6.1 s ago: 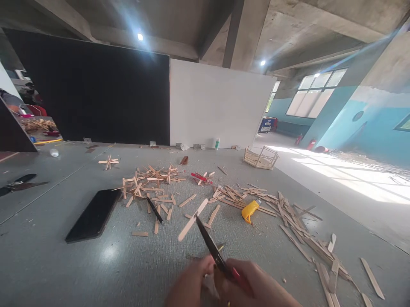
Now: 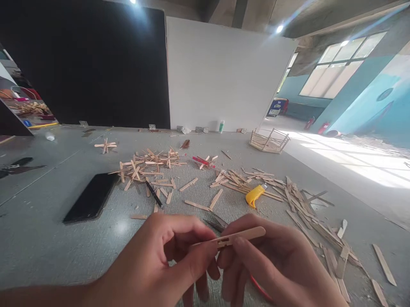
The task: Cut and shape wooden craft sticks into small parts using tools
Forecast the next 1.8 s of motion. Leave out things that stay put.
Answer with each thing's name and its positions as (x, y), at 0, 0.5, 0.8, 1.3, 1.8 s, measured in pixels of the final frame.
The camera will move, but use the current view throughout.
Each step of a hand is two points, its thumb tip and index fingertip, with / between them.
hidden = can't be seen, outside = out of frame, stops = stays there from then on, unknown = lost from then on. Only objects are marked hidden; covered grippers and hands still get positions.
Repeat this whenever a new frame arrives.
slotted wooden craft stick: (227, 240) (224, 241) (224, 240) (225, 233) (209, 202)
right hand: (226, 231)/(221, 253) (224, 229)/(220, 264) (224, 227)/(222, 256) (226, 223)/(221, 244) (253, 192)/(245, 204)

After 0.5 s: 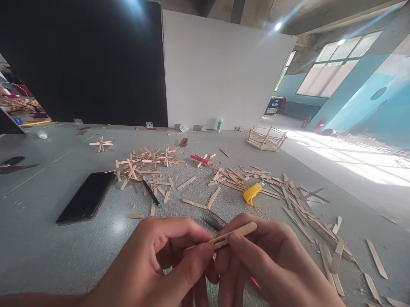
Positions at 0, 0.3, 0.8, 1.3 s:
slotted wooden craft stick: (222, 240) (222, 239) (223, 232) (206, 201)
right hand: (222, 228)/(217, 264) (222, 226)/(219, 255) (223, 222)/(218, 243) (251, 190)/(243, 203)

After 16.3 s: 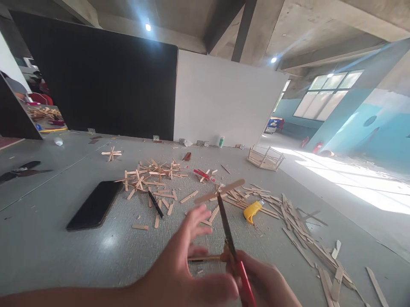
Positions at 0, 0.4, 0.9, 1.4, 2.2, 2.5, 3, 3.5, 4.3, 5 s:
scissors with red and yellow handles: hidden (196, 238) (198, 226) (207, 237) (223, 260) (211, 244) (196, 223) (215, 231) (238, 210) (238, 214)
slotted wooden craft stick: (194, 193) (192, 188) (204, 181) (214, 193) (232, 200) (232, 200) (184, 175) (197, 185) (190, 238) (210, 232)
left hand: (225, 274)/(205, 209) (223, 270)/(210, 237) (213, 241)/(208, 241) (226, 256)/(216, 255) (228, 271)/(236, 285) unknown

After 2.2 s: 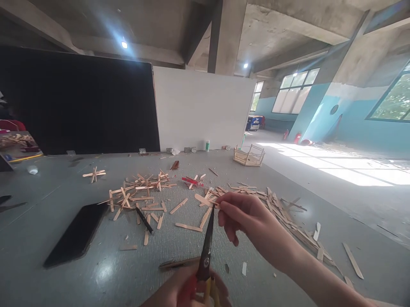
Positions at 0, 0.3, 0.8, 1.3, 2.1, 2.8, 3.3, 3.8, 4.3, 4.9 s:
scissors with red and yellow handles: (205, 264) (194, 250) (180, 232) (201, 237) (225, 211) (221, 216) (217, 221) stops
slotted wooden craft stick: (212, 204) (212, 204) (167, 186) (182, 193) (179, 249) (193, 240) (206, 274) (208, 273) (209, 279) (210, 268)
right hand: (217, 199)/(217, 213) (218, 199)/(214, 210) (193, 287)/(191, 275) (197, 272)/(213, 271) (223, 225)/(237, 228) unknown

